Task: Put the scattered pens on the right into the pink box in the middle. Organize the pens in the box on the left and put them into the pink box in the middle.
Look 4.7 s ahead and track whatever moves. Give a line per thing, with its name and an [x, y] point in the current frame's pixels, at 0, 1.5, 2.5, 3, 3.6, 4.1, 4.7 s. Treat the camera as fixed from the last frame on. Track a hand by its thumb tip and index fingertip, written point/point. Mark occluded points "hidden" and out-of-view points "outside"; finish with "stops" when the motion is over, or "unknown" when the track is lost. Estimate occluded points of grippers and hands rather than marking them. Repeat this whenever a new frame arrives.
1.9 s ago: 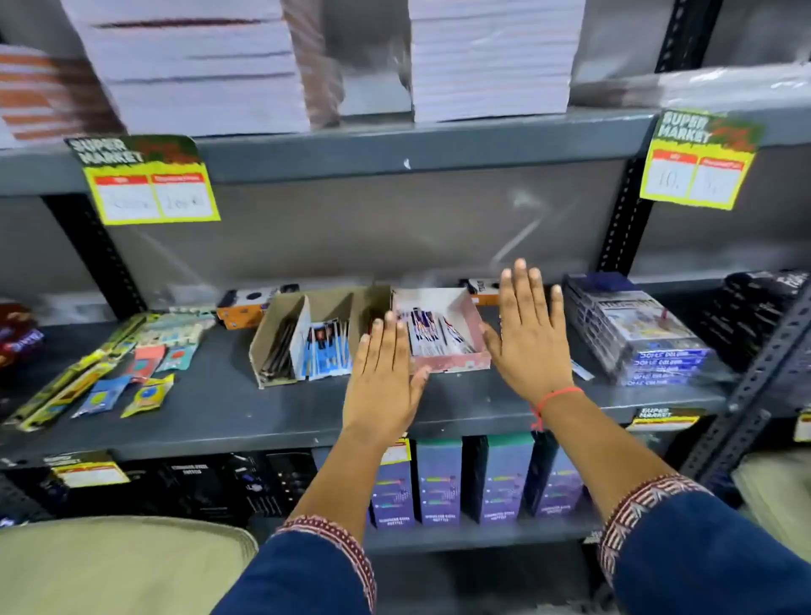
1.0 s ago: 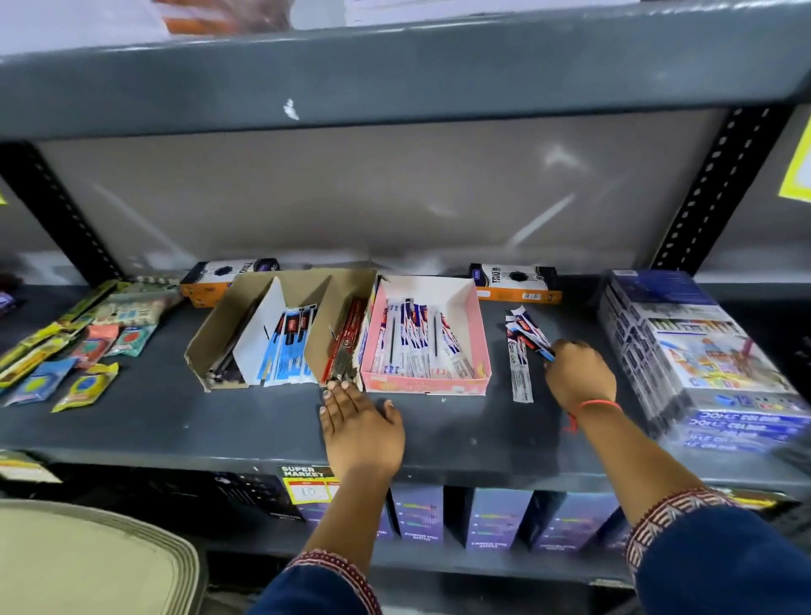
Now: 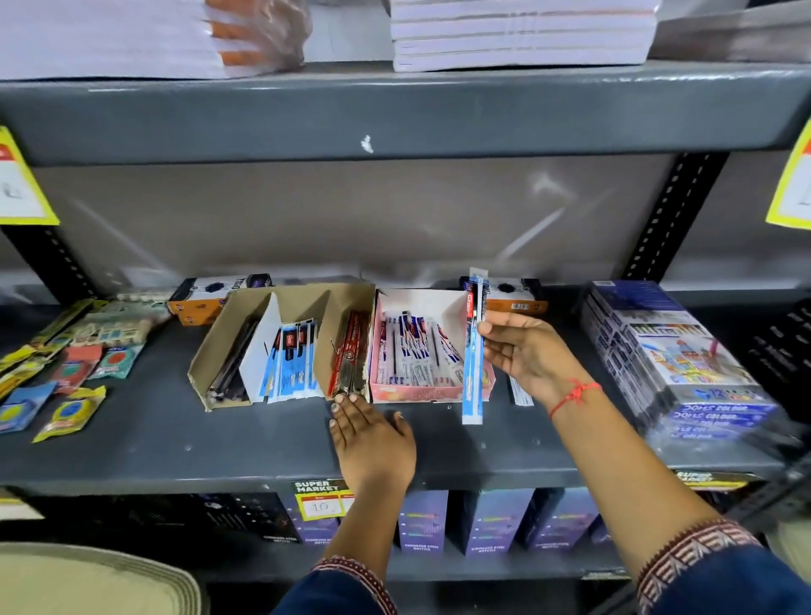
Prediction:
blue packaged pen: [475, 346] [275, 355] hidden hidden hidden hidden hidden
blue packaged pen: [539, 363] [539, 363] [539, 363] [539, 363] [551, 351] [476, 308] [363, 319]
left hand: [391, 410]/[345, 392] [232, 425]/[171, 415] [279, 424]/[214, 417] [366, 415]/[310, 398] stops
right hand: [477, 334]/[478, 320] [287, 331]/[294, 311] [365, 314]/[355, 295] [553, 371]/[564, 365] [555, 363]/[570, 367] [480, 318]/[482, 317] [368, 348]/[370, 336]

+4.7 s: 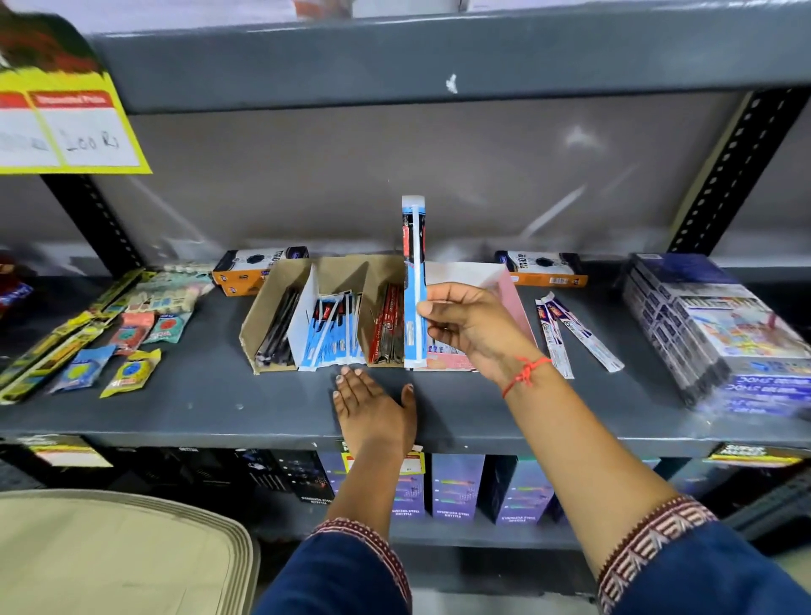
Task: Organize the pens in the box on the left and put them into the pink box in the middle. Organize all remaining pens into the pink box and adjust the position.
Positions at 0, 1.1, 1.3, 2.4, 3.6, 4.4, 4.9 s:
blue packaged pen: [414, 281] [309, 320] [312, 323] hidden hidden hidden hidden
white packaged pen: [584, 334] [584, 334] [584, 334] [584, 334] [525, 289] [480, 316] [479, 321]
left hand: [403, 384]/[350, 364] [351, 379]/[322, 359] [352, 382]/[324, 359] [462, 394]/[423, 368] stops
right hand: [416, 313]/[420, 299] [324, 304]/[329, 307] [327, 305]/[333, 305] [559, 315]/[552, 301] [523, 337]/[532, 322] [499, 332]/[489, 319] [509, 328]/[499, 325]

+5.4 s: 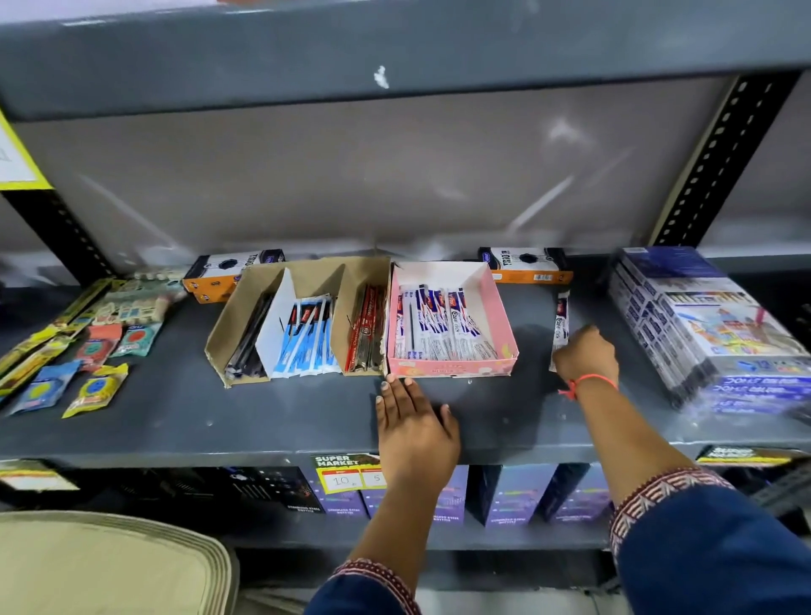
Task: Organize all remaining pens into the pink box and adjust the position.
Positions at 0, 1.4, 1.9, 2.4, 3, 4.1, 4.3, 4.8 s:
white packaged pen: [560, 330] [455, 320] [461, 315] [466, 312] hidden hidden hidden hidden
left hand: [440, 402]/[400, 371] [439, 401]/[401, 371] [440, 402]/[400, 370] [441, 402]/[403, 371] [445, 426]/[410, 403] [440, 418]/[415, 417] [443, 422]/[415, 417] [445, 431]/[409, 410]
right hand: [572, 354]/[579, 346] [454, 331]/[451, 331] [476, 334]/[475, 323] [464, 336]/[469, 331] [467, 334]/[465, 323] [418, 337]/[420, 325] [423, 333]/[423, 323] [433, 332]/[430, 320]

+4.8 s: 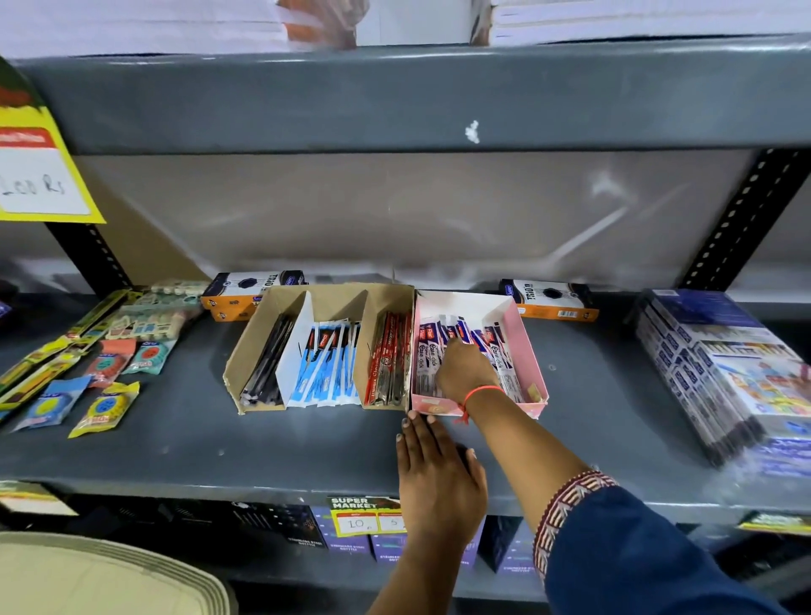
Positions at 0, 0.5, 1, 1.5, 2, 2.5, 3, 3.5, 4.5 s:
left hand: [470, 476]/[430, 450] [470, 472]/[432, 450] [469, 465]/[432, 451] [471, 474]/[434, 448] [473, 480]/[434, 451] [444, 465]/[418, 433] [346, 376]/[328, 352] [355, 376]/[342, 350] [338, 369]/[321, 319]
right hand: [458, 368]/[454, 354] [458, 369]/[484, 357] [452, 374]/[448, 349] [423, 370]/[434, 345] [423, 377]/[425, 345] [434, 368]/[440, 328] [450, 367]/[461, 339] [455, 377]/[472, 350] [421, 380]/[452, 319]

